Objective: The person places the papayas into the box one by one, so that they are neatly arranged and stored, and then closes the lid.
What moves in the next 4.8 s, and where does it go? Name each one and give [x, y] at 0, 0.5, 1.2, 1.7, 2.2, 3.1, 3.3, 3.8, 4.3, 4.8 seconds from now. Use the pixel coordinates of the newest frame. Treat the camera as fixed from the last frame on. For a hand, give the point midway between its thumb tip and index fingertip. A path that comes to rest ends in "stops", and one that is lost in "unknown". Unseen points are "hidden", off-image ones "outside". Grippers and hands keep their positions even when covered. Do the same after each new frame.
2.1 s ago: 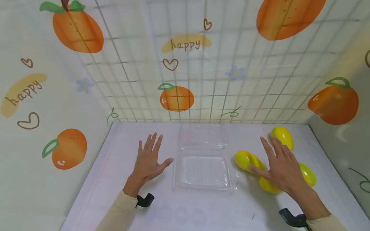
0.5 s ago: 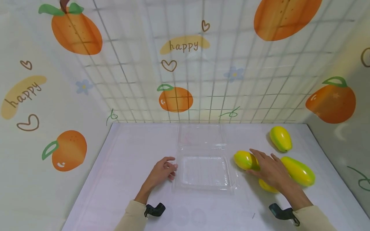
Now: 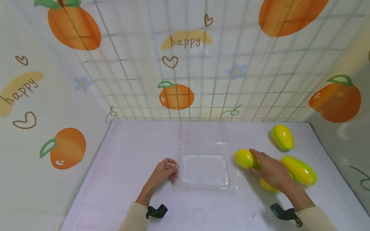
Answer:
yellow-green papaya: [248, 160] [247, 151] [232, 149] [224, 151] [220, 155] stops
right hand: [258, 159] [257, 150] [244, 149] [236, 150] [229, 153] [225, 155] [226, 155] [226, 156] [242, 156] [265, 163]

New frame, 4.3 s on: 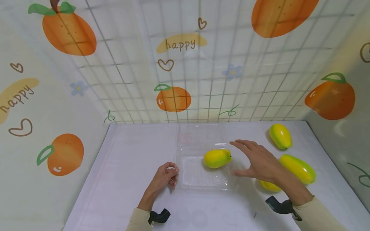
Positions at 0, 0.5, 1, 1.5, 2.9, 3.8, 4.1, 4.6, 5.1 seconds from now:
yellow-green papaya: [273, 182] [273, 182] [273, 182] [273, 179] [251, 165] [222, 171] [220, 173] [217, 176] [217, 177]
right hand: [240, 156] [263, 163] [276, 174] [278, 178] [255, 164] [229, 169] [227, 172] [224, 174] [224, 174]

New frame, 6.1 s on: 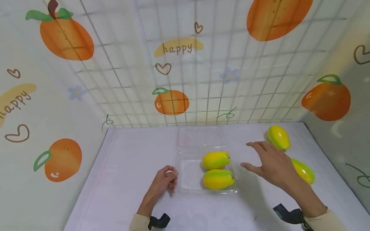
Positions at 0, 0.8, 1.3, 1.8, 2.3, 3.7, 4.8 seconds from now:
yellow-green papaya: [299, 171] [299, 171] [299, 171] [299, 171] [292, 167] [271, 150] [236, 153]
right hand: [254, 153] [298, 145] [302, 153] [300, 159] [298, 167] [277, 149] [242, 150]

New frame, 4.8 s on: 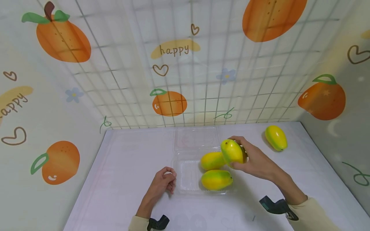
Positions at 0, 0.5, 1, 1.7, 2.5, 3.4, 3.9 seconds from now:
yellow-green papaya: [232, 153] [215, 160] [201, 172] [192, 178] stops
right hand: [239, 150] [222, 156] [210, 168] [203, 176] stops

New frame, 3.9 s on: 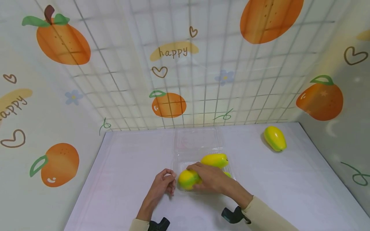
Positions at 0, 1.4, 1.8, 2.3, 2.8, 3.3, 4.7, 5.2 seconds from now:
right hand: [201, 176] [201, 177] [201, 177] [201, 176] [208, 164] [233, 140] [288, 138] [288, 138]

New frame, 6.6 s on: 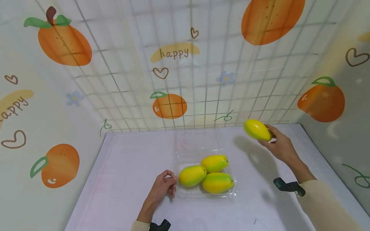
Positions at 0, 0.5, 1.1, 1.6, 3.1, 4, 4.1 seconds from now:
yellow-green papaya: [193, 176] [193, 176] [193, 176] [193, 176] [193, 176] [193, 166] [192, 166]
yellow-green papaya: [258, 130] [235, 134] [217, 147] [198, 167] [191, 183] stops
right hand: [270, 132] [250, 135] [233, 147] [215, 165] [204, 179] [211, 168] [211, 167]

